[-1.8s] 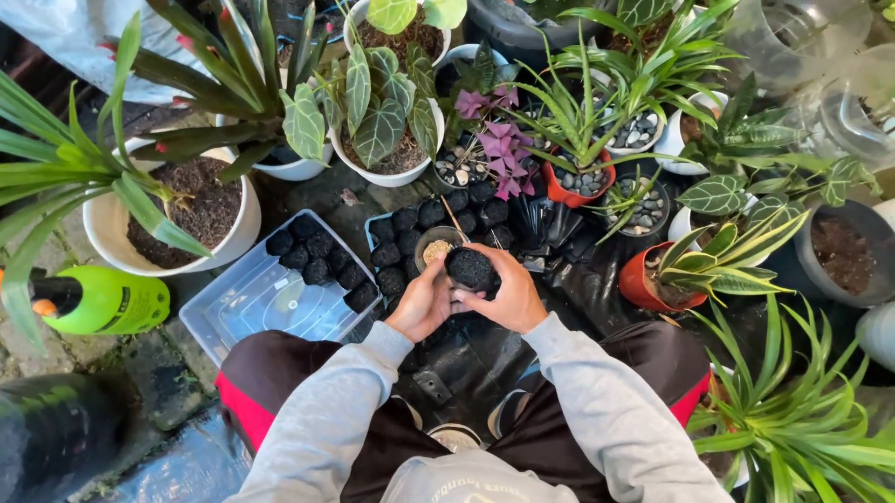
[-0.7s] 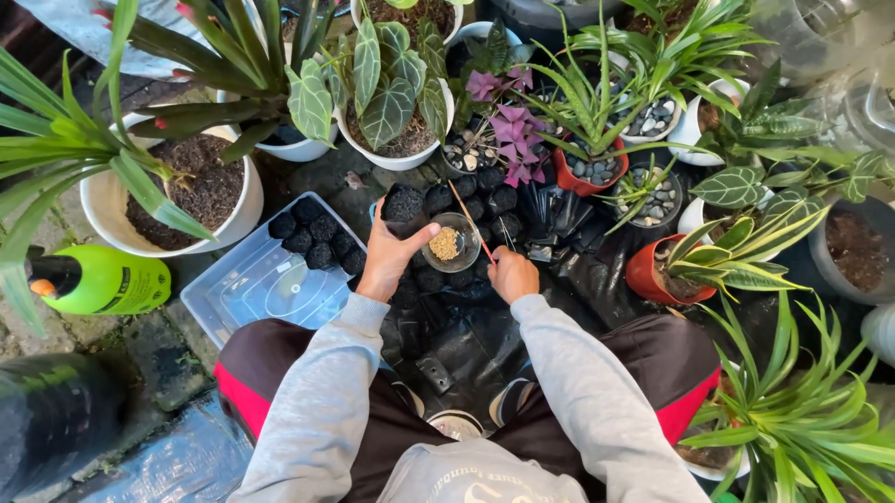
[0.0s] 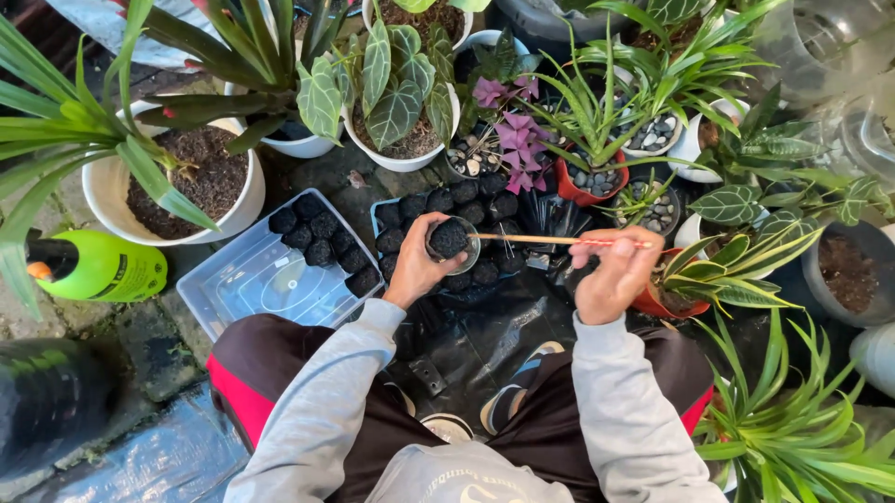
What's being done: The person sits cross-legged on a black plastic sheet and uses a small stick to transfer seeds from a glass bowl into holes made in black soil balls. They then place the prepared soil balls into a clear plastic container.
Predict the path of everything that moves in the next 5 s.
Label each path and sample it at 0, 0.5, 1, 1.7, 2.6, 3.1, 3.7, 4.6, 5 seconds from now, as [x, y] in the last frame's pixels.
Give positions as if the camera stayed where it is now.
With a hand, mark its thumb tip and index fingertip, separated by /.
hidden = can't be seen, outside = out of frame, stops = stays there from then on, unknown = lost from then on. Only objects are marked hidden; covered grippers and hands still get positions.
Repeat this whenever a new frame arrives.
wooden chopstick with red patterned end: [552, 240] [532, 248] [521, 254] [519, 257] [513, 257] [508, 261] stops
right hand: [636, 242]/[619, 230] [589, 246]/[572, 241] [550, 253]/[535, 251] [543, 257]/[528, 255] [533, 261]/[522, 258] [526, 263]/[515, 259] stops

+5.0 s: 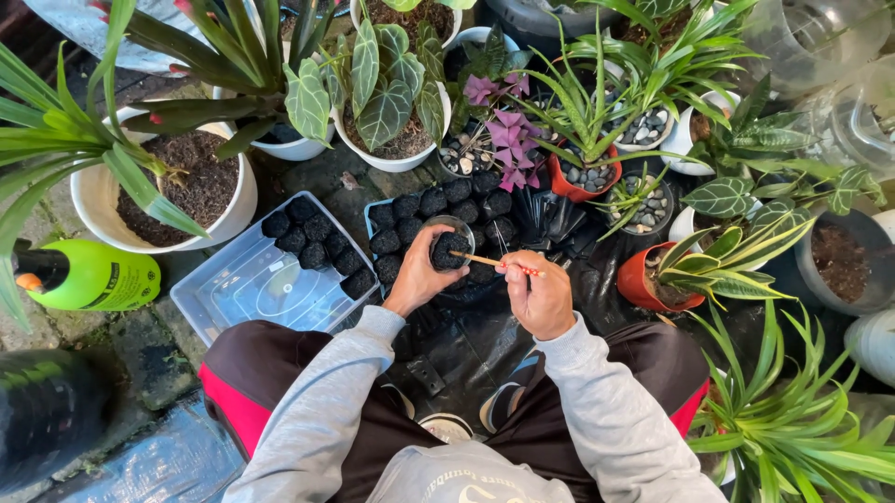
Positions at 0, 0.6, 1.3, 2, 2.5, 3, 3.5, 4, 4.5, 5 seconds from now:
small black soil-filled pot: [449, 251] [433, 236] [431, 234] stops
wooden chopstick with red patterned end: [496, 263] [553, 208] [477, 218] [468, 225] stops
metal tweezers: [501, 239] [501, 239] [501, 239] [503, 236] [515, 234] [502, 236] [491, 239] [453, 242] hidden hidden
left hand: [469, 274]/[452, 229] [453, 258]/[430, 215] [453, 253]/[428, 212] [448, 252]/[424, 211] stops
right hand: [514, 265]/[503, 261] [583, 218]/[577, 222] [487, 255]/[484, 240] [498, 251]/[508, 242] [508, 245]/[512, 239] [498, 245]/[501, 235] [489, 250]/[487, 237] [456, 247]/[462, 245] [449, 248]/[458, 248] [449, 249]/[459, 249]

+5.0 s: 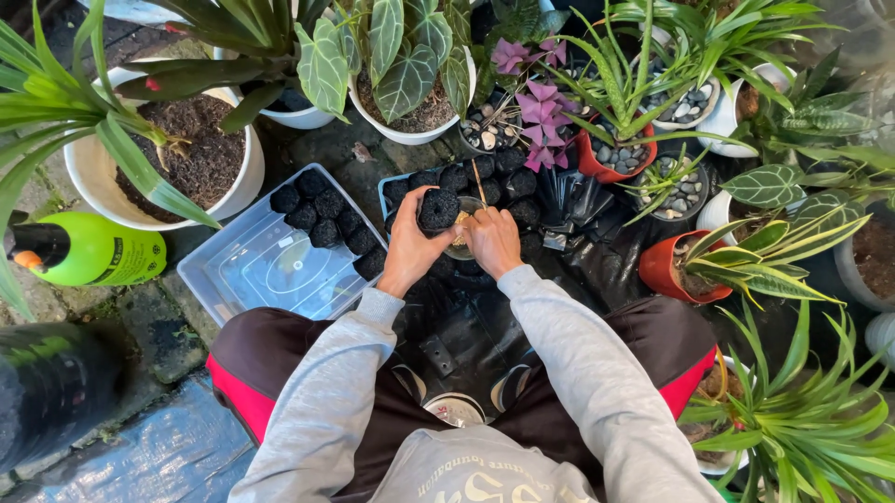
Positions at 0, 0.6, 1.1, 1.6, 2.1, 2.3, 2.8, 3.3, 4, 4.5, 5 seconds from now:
small black soil-filled pot: [438, 211] [436, 211] [441, 213] [467, 231] stops
metal tweezers: hidden hidden [491, 208] [490, 236] [486, 238] [486, 239] [488, 237] [493, 237] [491, 237] [495, 229] [497, 222]
left hand: [462, 227]/[435, 184] [462, 229]/[434, 186] [464, 236]/[440, 188] [486, 255]/[475, 205] stops
right hand: [461, 228]/[471, 228] [462, 228]/[470, 229] [493, 209]/[499, 209] [497, 236]/[497, 238] [492, 239]/[494, 237] [492, 240]/[494, 237] [490, 240]/[494, 237] [498, 241]/[500, 233] [497, 240]/[497, 235] [500, 234]/[502, 231] [502, 228]/[504, 221]

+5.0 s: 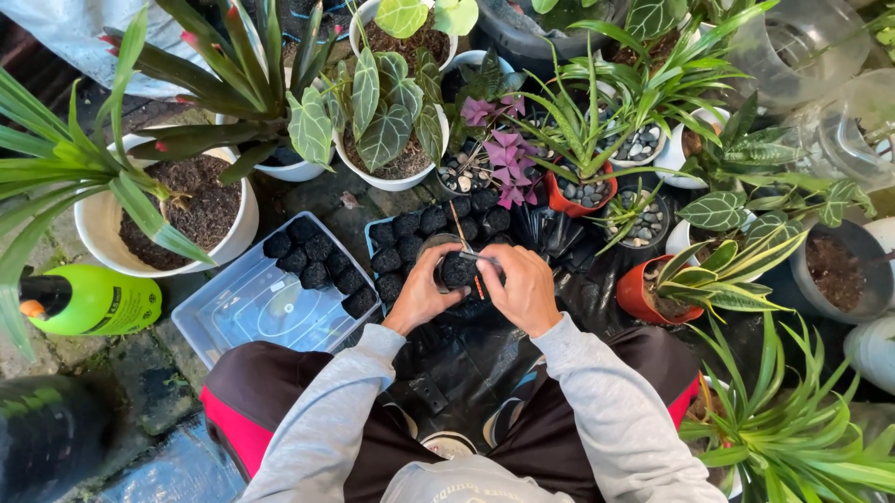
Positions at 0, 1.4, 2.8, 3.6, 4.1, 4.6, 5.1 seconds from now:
metal tweezers: [477, 257] [472, 259] hidden [461, 264] [460, 267] [454, 272] hidden
right hand: [481, 263]/[483, 256] [458, 282]/[456, 275] [464, 277]/[468, 273] [469, 273]/[471, 271] [467, 276]/[466, 274] [461, 280]/[466, 275] [472, 274]/[474, 271]

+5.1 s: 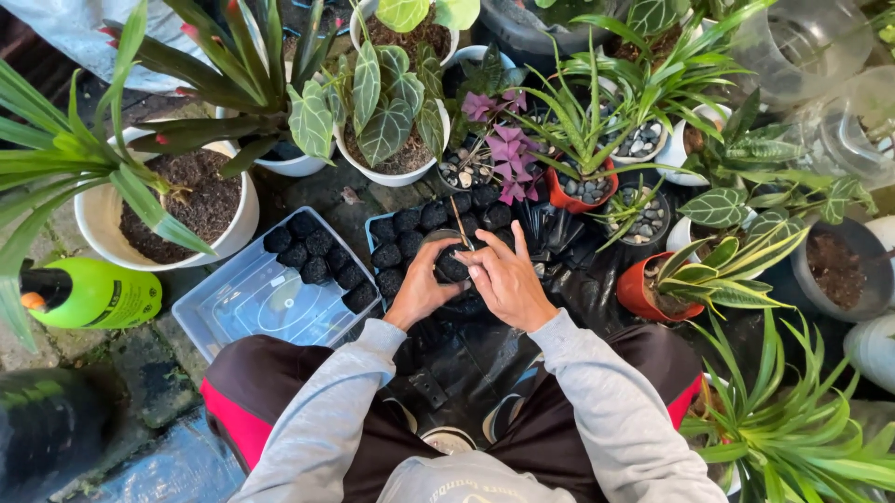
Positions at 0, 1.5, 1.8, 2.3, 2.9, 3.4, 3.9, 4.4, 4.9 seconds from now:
small black soil-filled pot: [452, 264] [431, 271] [314, 271] [317, 303] [323, 280] stops
metal tweezers: hidden hidden [494, 265] [504, 271] [504, 277] [504, 278] [449, 305] [415, 286] hidden
left hand: [469, 289]/[458, 239] [449, 294]/[429, 249] [345, 273]/[304, 257] [337, 302]/[305, 296] [298, 296]/[307, 301] [292, 297]/[309, 303] [296, 279]/[283, 281] [323, 278]/[318, 271] [351, 269]/[380, 252]
right hand: [470, 268]/[472, 265] [493, 272]/[492, 272] [496, 274]/[496, 273] [510, 280]/[510, 282] [510, 287]/[511, 288] [506, 290]/[509, 286] [464, 316]/[467, 308] [419, 299]/[427, 289] [399, 313]/[398, 279]

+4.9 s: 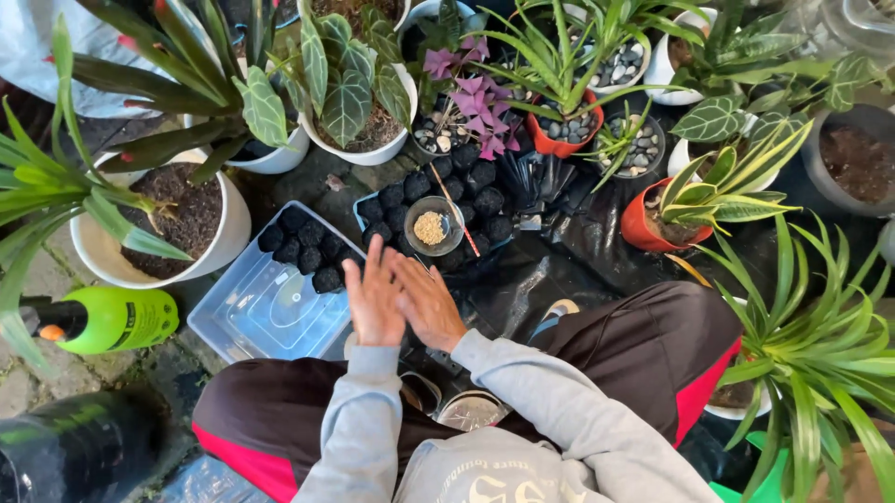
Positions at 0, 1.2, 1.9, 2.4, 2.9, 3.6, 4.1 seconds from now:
small black soil-filled pot: [371, 211] [371, 211] [407, 192] [401, 181] [409, 210] [410, 212] [404, 224]
left hand: [343, 262]/[372, 239] [392, 228]/[402, 232] [421, 192]/[407, 194] [407, 175]/[403, 179] [385, 205]/[382, 214] [443, 221]/[405, 184] [437, 226]/[400, 205]
right hand: [398, 298]/[393, 264] [497, 289]/[498, 286] [495, 298]/[495, 288] [497, 300]/[496, 286] [487, 258]/[481, 236] [486, 262]/[498, 265] [479, 262]/[489, 253]

